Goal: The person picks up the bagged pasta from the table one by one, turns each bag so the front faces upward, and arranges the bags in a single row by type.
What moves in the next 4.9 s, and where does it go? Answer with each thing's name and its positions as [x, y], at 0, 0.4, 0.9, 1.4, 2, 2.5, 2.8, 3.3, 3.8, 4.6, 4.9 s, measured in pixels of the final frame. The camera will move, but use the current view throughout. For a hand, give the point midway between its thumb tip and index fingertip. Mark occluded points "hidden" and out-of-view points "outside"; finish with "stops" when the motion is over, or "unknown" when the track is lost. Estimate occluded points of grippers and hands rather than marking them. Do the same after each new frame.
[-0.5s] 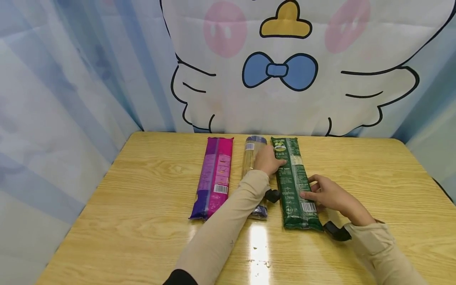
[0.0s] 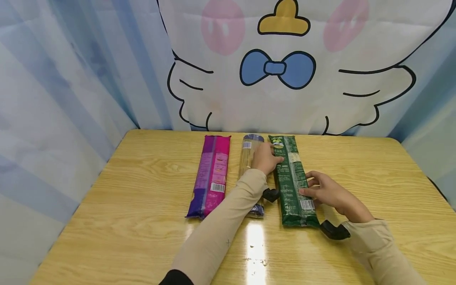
green Olivoilà spaghetti bag: [291, 178] [291, 177] [295, 171] [297, 169] [300, 171] [301, 173] [301, 170] [309, 173] [309, 170] [310, 164] [311, 166]
left hand: [281, 153] [280, 148] [283, 143] [291, 141] [293, 141] [293, 140] [292, 140] [299, 142] [299, 141] [303, 148] [307, 151]
right hand: [301, 182] [302, 179] [303, 171] [306, 169] [304, 172] [303, 173] [314, 162] [310, 162] [312, 161] stops

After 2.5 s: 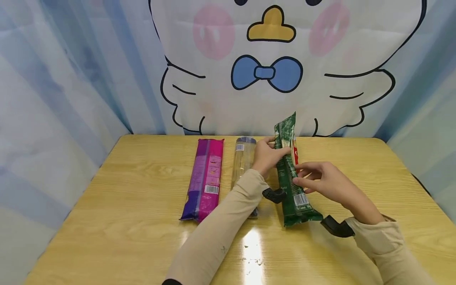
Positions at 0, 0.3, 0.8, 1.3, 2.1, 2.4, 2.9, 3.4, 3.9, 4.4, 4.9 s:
green Olivoilà spaghetti bag: [291, 171] [291, 168] [298, 171] [298, 168] [299, 161] [299, 163] [298, 165] [295, 164] [292, 163] [294, 163] [296, 163]
left hand: [283, 140] [282, 140] [289, 142] [289, 141] [293, 148] [296, 150] [299, 156] [293, 151] stops
right hand: [294, 172] [304, 161] [300, 161] [301, 160] [302, 157] [302, 158] [299, 165] [297, 164] [302, 159] stops

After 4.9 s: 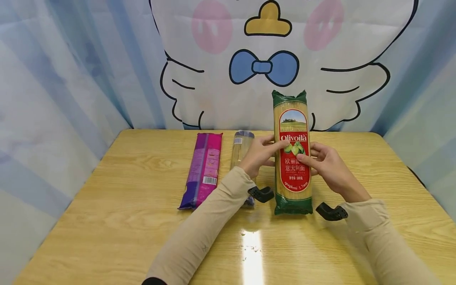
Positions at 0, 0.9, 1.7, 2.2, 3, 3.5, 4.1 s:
green Olivoilà spaghetti bag: [292, 154] [286, 154] [286, 163] [285, 170] stops
left hand: [288, 139] [278, 146] [276, 154] [278, 161] [271, 154] [250, 147] [236, 148]
right hand: [298, 151] [295, 150] [294, 158] [292, 163] [295, 159] [276, 155] [261, 157]

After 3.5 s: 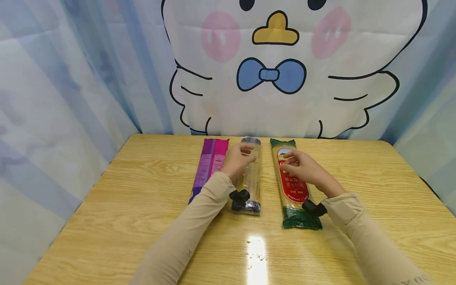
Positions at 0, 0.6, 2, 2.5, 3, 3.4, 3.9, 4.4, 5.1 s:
clear spaghetti bag with blue ends: [249, 173] [249, 173] [248, 174] [248, 173] [248, 172] [248, 169] [251, 165] stops
left hand: [256, 153] [242, 153] [243, 163] [243, 163] [244, 161] [243, 159] [247, 150] stops
right hand: [282, 161] [267, 163] [257, 169] [256, 168] [255, 166] [255, 162] [258, 157] stops

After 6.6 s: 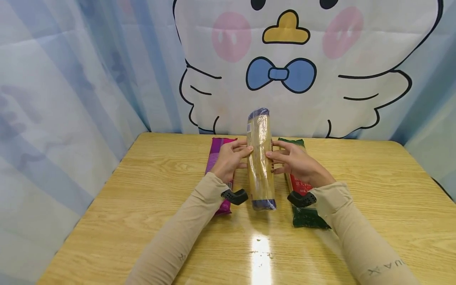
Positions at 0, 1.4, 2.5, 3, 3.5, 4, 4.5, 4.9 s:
left hand: [253, 144] [263, 144] [262, 145] [261, 144] [261, 143] [261, 144] [261, 148] [261, 156]

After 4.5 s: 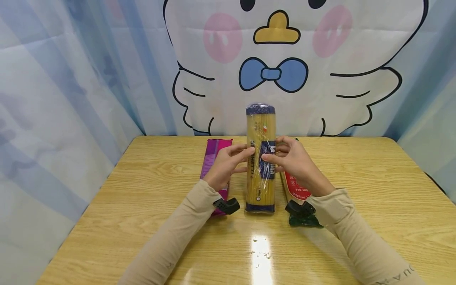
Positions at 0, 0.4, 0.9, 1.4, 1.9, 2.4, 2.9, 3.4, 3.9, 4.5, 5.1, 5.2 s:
clear spaghetti bag with blue ends: [261, 158] [260, 158] [256, 155] [257, 156] [258, 156] [259, 156] [257, 160] [256, 167] [256, 171] [257, 174] stops
left hand: [254, 148] [255, 156] [252, 152] [252, 153] [253, 152] [253, 150] [250, 153] [250, 159] [251, 165] [253, 168] stops
right hand: [266, 149] [266, 147] [266, 145] [266, 148] [267, 148] [267, 147] [265, 151] [264, 158] [264, 162] [262, 164] [263, 169] [264, 170]

